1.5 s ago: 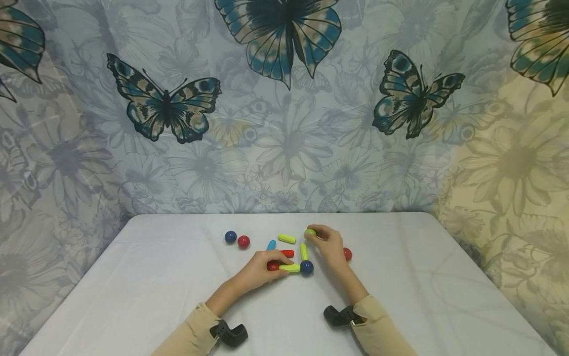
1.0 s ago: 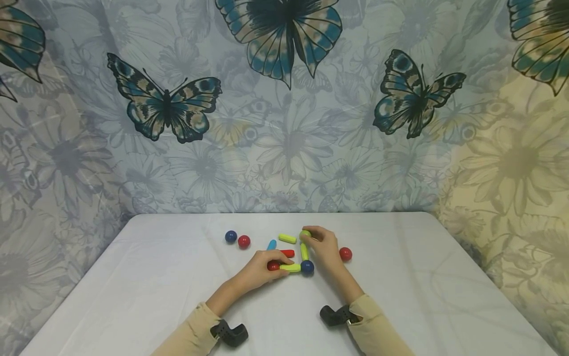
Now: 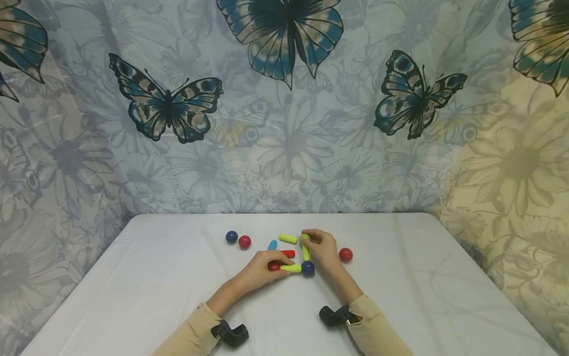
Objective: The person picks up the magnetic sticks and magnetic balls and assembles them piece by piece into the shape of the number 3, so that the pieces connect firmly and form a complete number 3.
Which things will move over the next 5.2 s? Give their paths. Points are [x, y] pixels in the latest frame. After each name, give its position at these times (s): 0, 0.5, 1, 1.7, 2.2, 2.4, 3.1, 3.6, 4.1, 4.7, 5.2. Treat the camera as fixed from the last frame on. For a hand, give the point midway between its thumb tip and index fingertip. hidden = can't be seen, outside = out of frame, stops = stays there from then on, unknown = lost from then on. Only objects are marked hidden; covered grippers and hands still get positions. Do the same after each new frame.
red magnetic stick: [287, 254] [287, 254] [287, 254] [287, 254] [287, 254] [287, 254] [286, 251] [283, 248] [291, 231] [300, 224] [302, 224]
right hand: [309, 236] [309, 234] [305, 226] [291, 230] [289, 240] [288, 244] [290, 252] [291, 248] [302, 230] [310, 223] [314, 222]

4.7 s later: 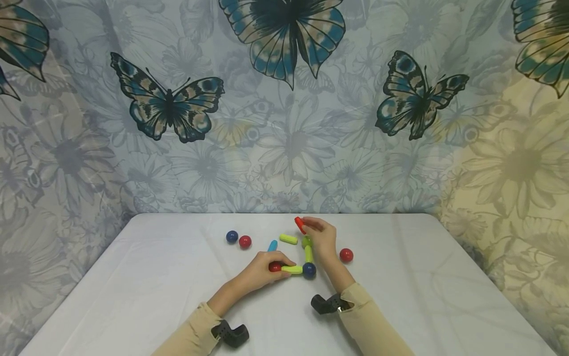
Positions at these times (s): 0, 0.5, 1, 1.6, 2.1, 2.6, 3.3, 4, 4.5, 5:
right hand: [311, 223] [315, 222] [315, 225] [317, 227] [317, 227] [316, 227] [323, 218] [340, 234] [346, 247] [347, 254]

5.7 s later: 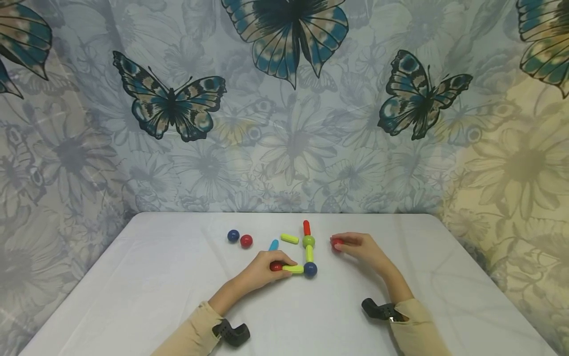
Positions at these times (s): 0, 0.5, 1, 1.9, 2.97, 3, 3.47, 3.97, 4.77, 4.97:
red magnetic ball: [337, 243] [331, 233] [327, 227] [315, 220] [308, 218] stops
right hand: [342, 243] [336, 231] [334, 223] [322, 217] [315, 214] [315, 214] [315, 215] [316, 217] stops

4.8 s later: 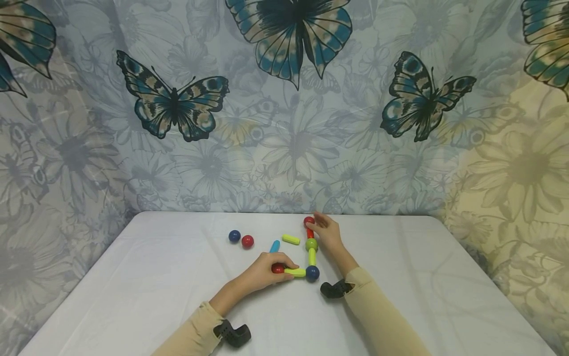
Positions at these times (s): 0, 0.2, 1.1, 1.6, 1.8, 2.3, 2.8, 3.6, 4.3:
left hand: [303, 275] [304, 275] [304, 275] [303, 274] [304, 273] [301, 257] [295, 241] [297, 239] [298, 237]
right hand: [319, 219] [320, 221] [317, 235] stops

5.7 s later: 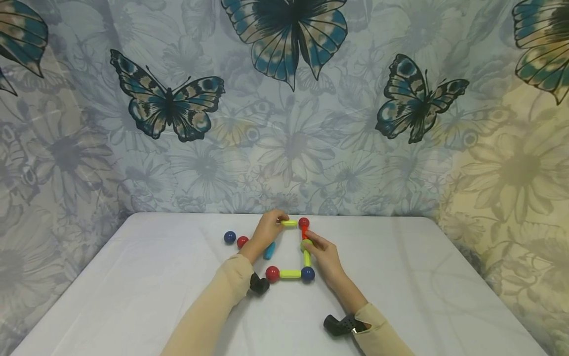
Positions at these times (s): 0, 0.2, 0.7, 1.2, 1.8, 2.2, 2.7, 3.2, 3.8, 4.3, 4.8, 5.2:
left hand: [293, 224] [294, 222] [296, 220] [296, 221] [295, 221] [292, 219] [286, 215] [266, 216] [247, 228] [242, 235] [242, 236] [244, 231]

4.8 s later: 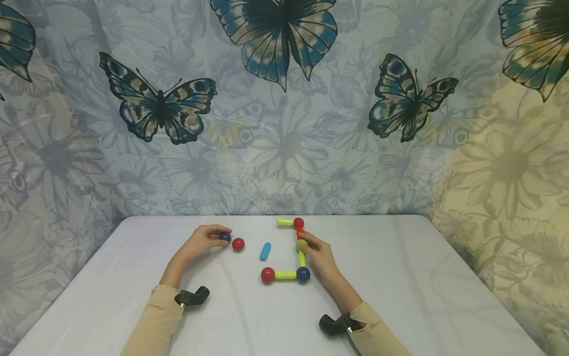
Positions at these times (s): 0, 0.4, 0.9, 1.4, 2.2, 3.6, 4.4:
dark blue magnetic ball: [225, 237] [227, 233] [236, 228] [248, 224] [262, 221] [270, 222] [271, 224]
left hand: [237, 237] [239, 233] [247, 227] [258, 223] [273, 221] [282, 221] [279, 221]

